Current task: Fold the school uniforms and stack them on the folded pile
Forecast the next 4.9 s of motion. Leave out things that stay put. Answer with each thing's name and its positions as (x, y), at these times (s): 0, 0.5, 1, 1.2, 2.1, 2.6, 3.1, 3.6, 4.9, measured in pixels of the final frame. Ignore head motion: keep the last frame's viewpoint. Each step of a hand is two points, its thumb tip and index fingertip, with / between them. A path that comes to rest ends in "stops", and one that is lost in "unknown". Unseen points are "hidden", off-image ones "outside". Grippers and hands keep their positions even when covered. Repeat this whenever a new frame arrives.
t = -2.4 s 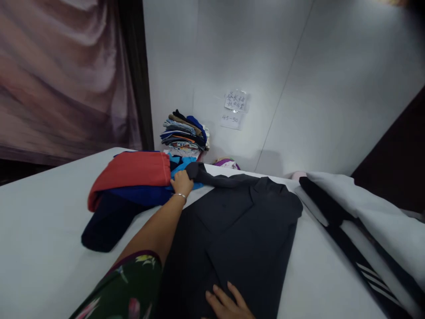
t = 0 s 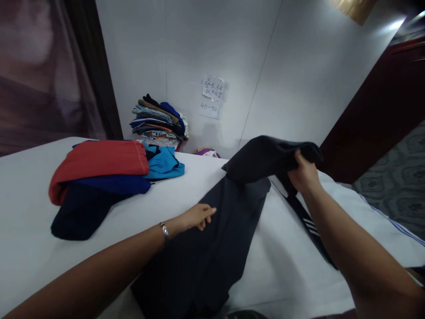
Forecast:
dark gray uniform jacket: (216, 230) (225, 223) (223, 217) (223, 217) (226, 217) (226, 216) (227, 213) (227, 212) (223, 216)
left hand: (217, 208)/(214, 216) (218, 173)/(221, 178) (226, 178)/(225, 179) (226, 178)/(223, 175) (234, 204)/(231, 193) (232, 209)/(230, 197) stops
right hand: (296, 150)/(291, 149) (239, 251)/(234, 229) (214, 274)/(198, 252) (239, 180)/(237, 178) (244, 178)/(245, 168) (235, 177)/(238, 172) (231, 171)/(233, 166) (244, 170)/(246, 165) (248, 178)/(251, 176)

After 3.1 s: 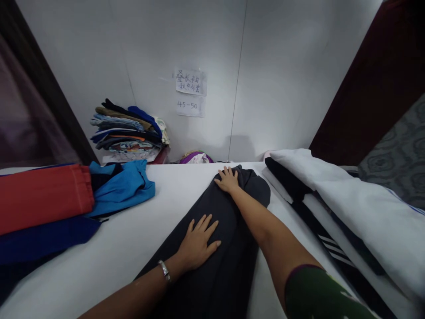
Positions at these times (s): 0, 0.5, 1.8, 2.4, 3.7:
dark gray uniform jacket: (216, 244) (216, 243) (213, 245) (208, 261) (189, 296)
right hand: (218, 181)/(221, 173) (233, 177)/(236, 170) (240, 187)/(245, 182) (232, 198)/(236, 191) outside

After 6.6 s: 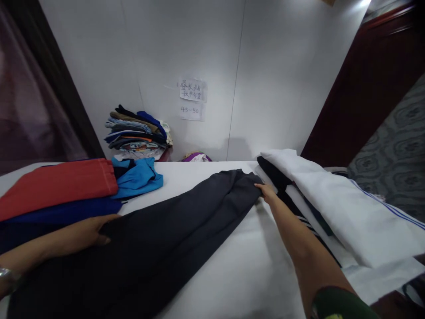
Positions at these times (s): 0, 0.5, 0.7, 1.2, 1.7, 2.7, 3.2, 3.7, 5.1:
dark gray uniform jacket: (166, 239) (185, 232) (190, 230) (189, 235) (189, 235) (192, 232) (200, 234) (206, 235) (216, 236)
right hand: (253, 186)/(256, 185) (277, 209)/(279, 198) (255, 185)/(255, 181) (251, 190)/(252, 190) (239, 193)/(240, 187) (260, 219)/(255, 207) (239, 228)/(233, 210) (201, 235)/(201, 220) (192, 283)/(183, 251)

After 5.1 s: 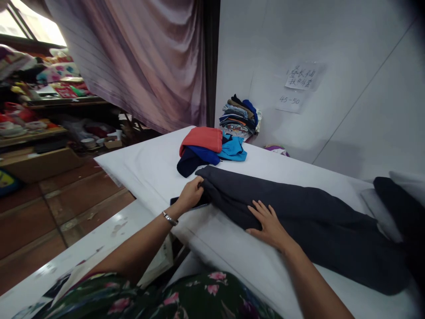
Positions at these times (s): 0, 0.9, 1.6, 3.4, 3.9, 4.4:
dark gray uniform jacket: (279, 214) (273, 210) (278, 211) (327, 225) (325, 214) (314, 221)
left hand: (200, 188)/(203, 188) (202, 171)/(195, 175) (212, 182)/(207, 176) (421, 199)/(399, 192) (346, 212)/(345, 194) (353, 227)/(343, 214)
right hand: (247, 230)/(247, 207) (249, 222)/(248, 205) (252, 216)/(254, 201) unknown

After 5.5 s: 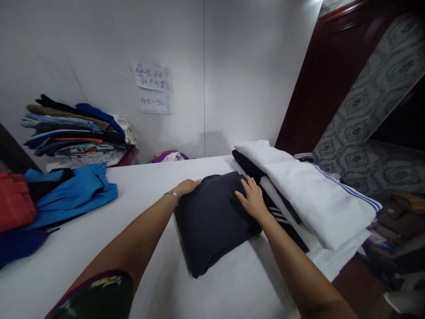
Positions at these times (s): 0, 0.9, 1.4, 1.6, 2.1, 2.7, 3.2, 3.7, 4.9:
dark gray uniform jacket: (216, 217) (215, 220) (198, 249) (200, 248) (201, 246) (196, 236) (194, 238) (198, 236) (199, 237)
left hand: (200, 180)/(196, 187) (211, 184)/(205, 192) (179, 213)/(174, 226) (184, 202)/(177, 210) (190, 205)/(188, 216) (167, 210)/(170, 220) (172, 225)/(174, 228) unknown
right hand: (238, 192)/(242, 180) (236, 199)/(239, 191) (244, 200)/(246, 192) (258, 222)/(261, 215) (241, 222)/(241, 214) (234, 211)/(236, 205) (223, 231)/(229, 213) (225, 208)/(237, 191) (217, 206)/(223, 196)

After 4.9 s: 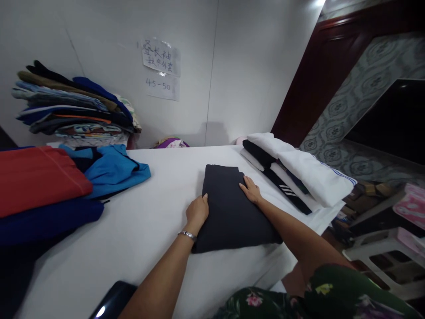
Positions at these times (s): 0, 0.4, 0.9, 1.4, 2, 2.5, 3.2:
right hand: (240, 184)/(242, 176) (239, 183)/(243, 176) (260, 188)/(259, 185) (254, 196)/(252, 196) (254, 184)/(254, 190) (251, 188)/(251, 187) (253, 187)/(256, 178)

